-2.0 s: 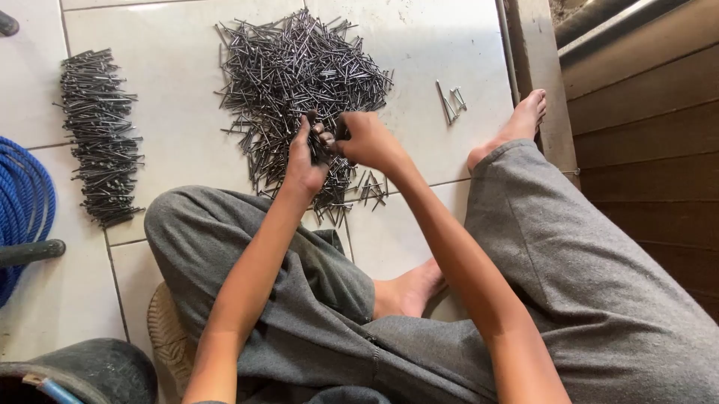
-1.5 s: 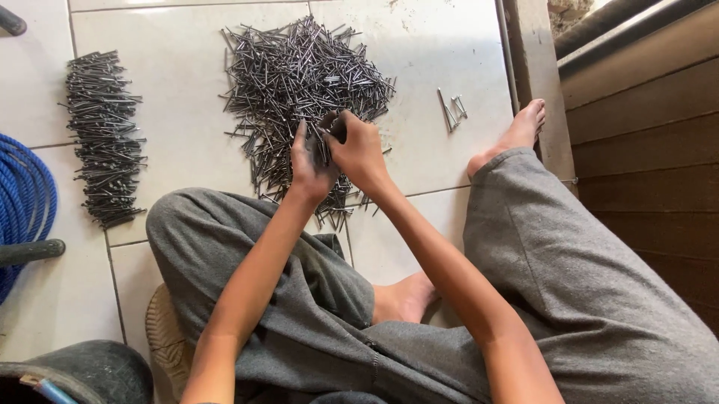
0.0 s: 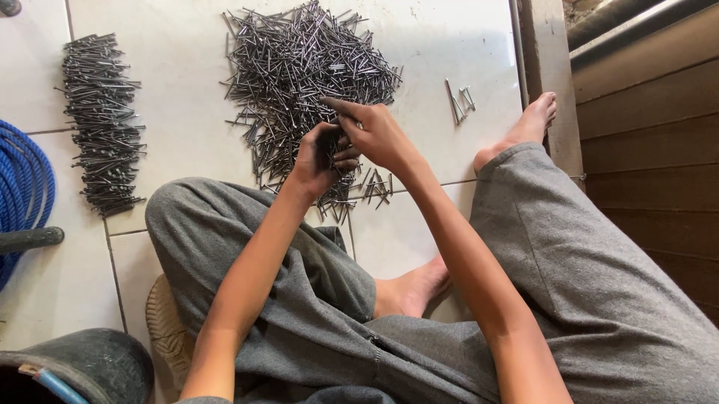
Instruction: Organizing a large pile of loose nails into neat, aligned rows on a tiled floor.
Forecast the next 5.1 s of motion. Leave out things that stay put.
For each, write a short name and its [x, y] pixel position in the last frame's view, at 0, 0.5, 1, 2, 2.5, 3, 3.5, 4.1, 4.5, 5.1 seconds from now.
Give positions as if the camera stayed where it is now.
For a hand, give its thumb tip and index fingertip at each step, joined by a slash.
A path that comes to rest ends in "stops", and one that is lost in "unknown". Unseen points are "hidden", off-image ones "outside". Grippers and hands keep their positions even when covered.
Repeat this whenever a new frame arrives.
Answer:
small bundle of nails: [326, 150] [324, 145] [331, 156] [337, 153] [332, 145] [334, 147] [311, 139] [311, 131] stops
left hand: [338, 126]/[340, 131] [331, 120]/[342, 121] [348, 130]/[364, 127] [346, 124]/[370, 126] [342, 122]/[349, 129] [340, 119]/[348, 130] [288, 100]/[300, 117] [286, 112]/[307, 105] [292, 118]/[315, 107] [297, 113]/[321, 100]
right hand: [346, 121]/[324, 103] [343, 113]/[326, 93] [339, 121]/[332, 106] [350, 126]/[343, 116] [365, 105]/[356, 94] [341, 135]/[333, 118] [321, 157]/[323, 157] [327, 129]/[332, 127] [328, 130]/[333, 123] [320, 144]/[327, 135]

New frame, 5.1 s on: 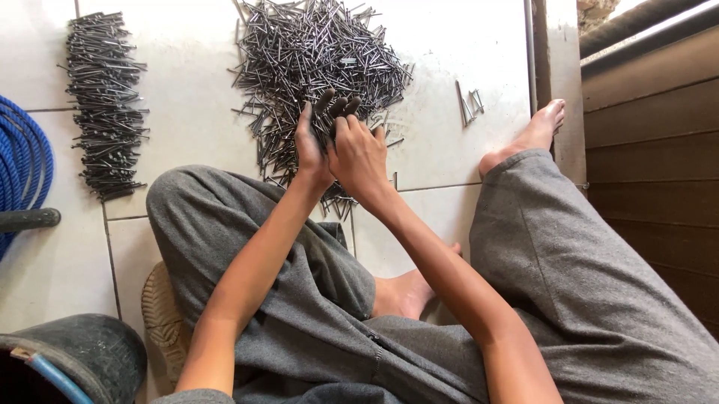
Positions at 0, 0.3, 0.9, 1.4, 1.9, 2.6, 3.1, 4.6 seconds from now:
small bundle of nails: [324, 126] [320, 126] [317, 122] [311, 119] [320, 120] [311, 119] [312, 119] [324, 129]
left hand: [308, 104]/[332, 93] [303, 110]/[326, 99] [304, 107]/[320, 100] [297, 101]/[308, 79] [308, 100]/[332, 96] [299, 98]/[315, 91] [296, 100]/[314, 89] [310, 104]/[346, 99]
right hand: [329, 138]/[337, 129] [334, 129]/[344, 123] [351, 111]/[349, 108] [328, 137]/[336, 131] [335, 121]/[344, 122] [331, 137]/[336, 130] [335, 134]/[341, 123] [333, 140]/[325, 136]

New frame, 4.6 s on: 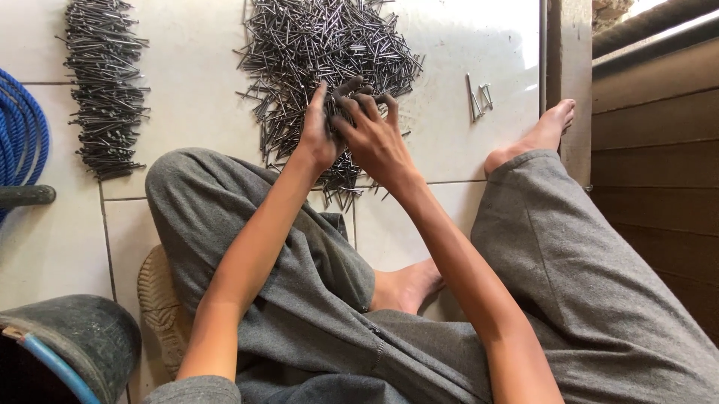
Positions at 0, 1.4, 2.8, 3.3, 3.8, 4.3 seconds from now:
small bundle of nails: [334, 117] [282, 119] [81, 106] [85, 110] [74, 117] [90, 113]
left hand: [320, 90]/[357, 86] [299, 77]/[303, 92] [95, 108]/[101, 63] [92, 118]/[109, 78] [88, 124]/[94, 89] [85, 106]/[102, 99]
right hand: [343, 128]/[335, 124] [329, 80]/[324, 51] [276, 121]/[259, 87] [281, 122]/[262, 93] [282, 122]/[264, 100] [292, 121]/[276, 107]

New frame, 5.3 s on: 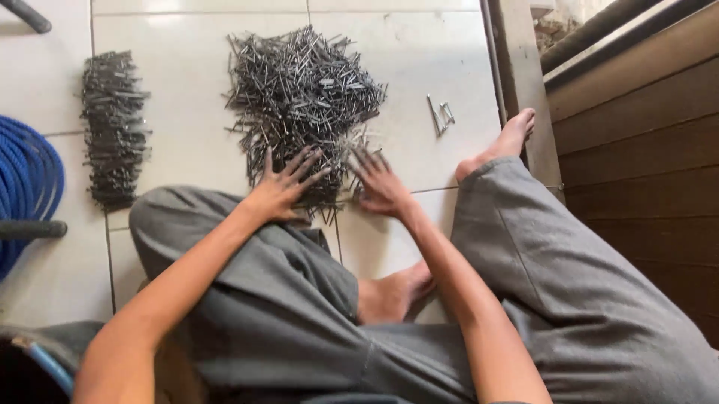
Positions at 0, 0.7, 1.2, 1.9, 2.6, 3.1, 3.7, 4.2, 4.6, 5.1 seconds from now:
large pile of loose nails: [303, 107] [295, 90] [295, 92] [288, 94] [297, 96] [296, 95] [287, 92] stops
large handful of nails: hidden hidden hidden hidden hidden [335, 133] [365, 75] [342, 89] [325, 84] [321, 82]
left hand: [306, 224]/[330, 173] [280, 127]/[316, 110] [263, 119]/[241, 67] [244, 106]/[216, 54] [247, 107]/[219, 56] [246, 100]/[223, 45] [313, 52]/[348, 64] [329, 61]/[337, 61] [311, 61]/[331, 85] [306, 61]/[313, 59]
right hand: [358, 204]/[342, 160] [319, 171]/[311, 131] [283, 188]/[254, 168] [300, 169]/[295, 126] [325, 160]/[304, 126] [341, 144]/[324, 130] [347, 73]/[350, 77] [350, 68]/[342, 65] [352, 48]/[326, 64] [348, 58]/[330, 54]

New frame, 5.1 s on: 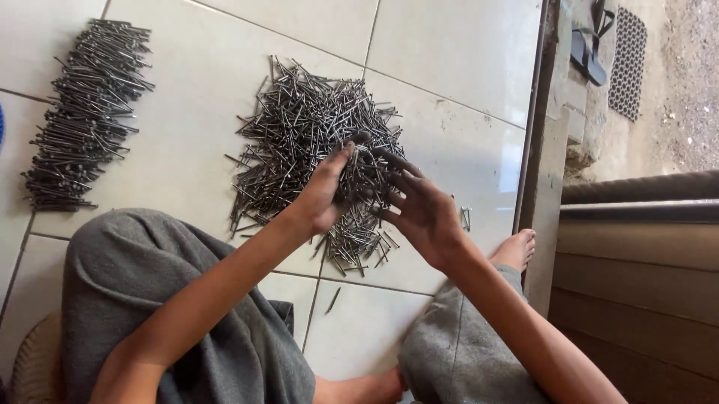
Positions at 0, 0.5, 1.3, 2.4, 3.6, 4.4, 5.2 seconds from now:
large handful of nails: [362, 177] [355, 174] [350, 184] [355, 190] [350, 187] [345, 190] [340, 186]
left hand: [354, 148]/[360, 140] [366, 157]/[347, 151] [349, 140]/[368, 164] [359, 144]/[384, 162] [327, 143]/[387, 153] [346, 152]/[369, 156] [344, 148]/[360, 154]
right hand: [407, 175]/[384, 153] [416, 174]/[393, 142] [401, 183]/[394, 141] [407, 176]/[397, 136] [363, 206]/[362, 185] [391, 187]/[394, 187] [375, 185]/[365, 198]

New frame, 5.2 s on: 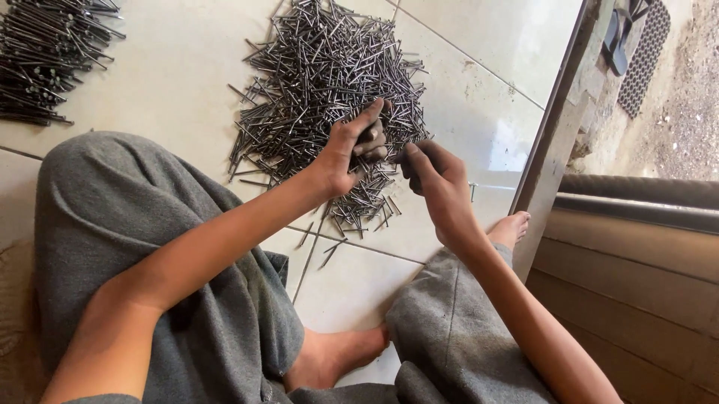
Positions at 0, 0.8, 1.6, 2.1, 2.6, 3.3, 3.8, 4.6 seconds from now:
large handful of nails: [364, 141] [366, 149] [372, 156] [374, 162] [375, 169] [372, 164] [377, 168] [375, 169]
left hand: [378, 99]/[391, 109] [393, 105]/[384, 128] [376, 100]/[386, 141] [380, 104]/[391, 159] [381, 109]/[410, 150] [380, 108]/[388, 156] [386, 111]/[425, 150] [378, 111]/[413, 139]
right hand: [411, 147]/[396, 160] [414, 151]/[399, 140] [393, 172]/[392, 124] [363, 218]/[387, 123] [366, 200]/[378, 128] [361, 204]/[381, 128] [385, 187]/[384, 122] [372, 195]/[373, 145]

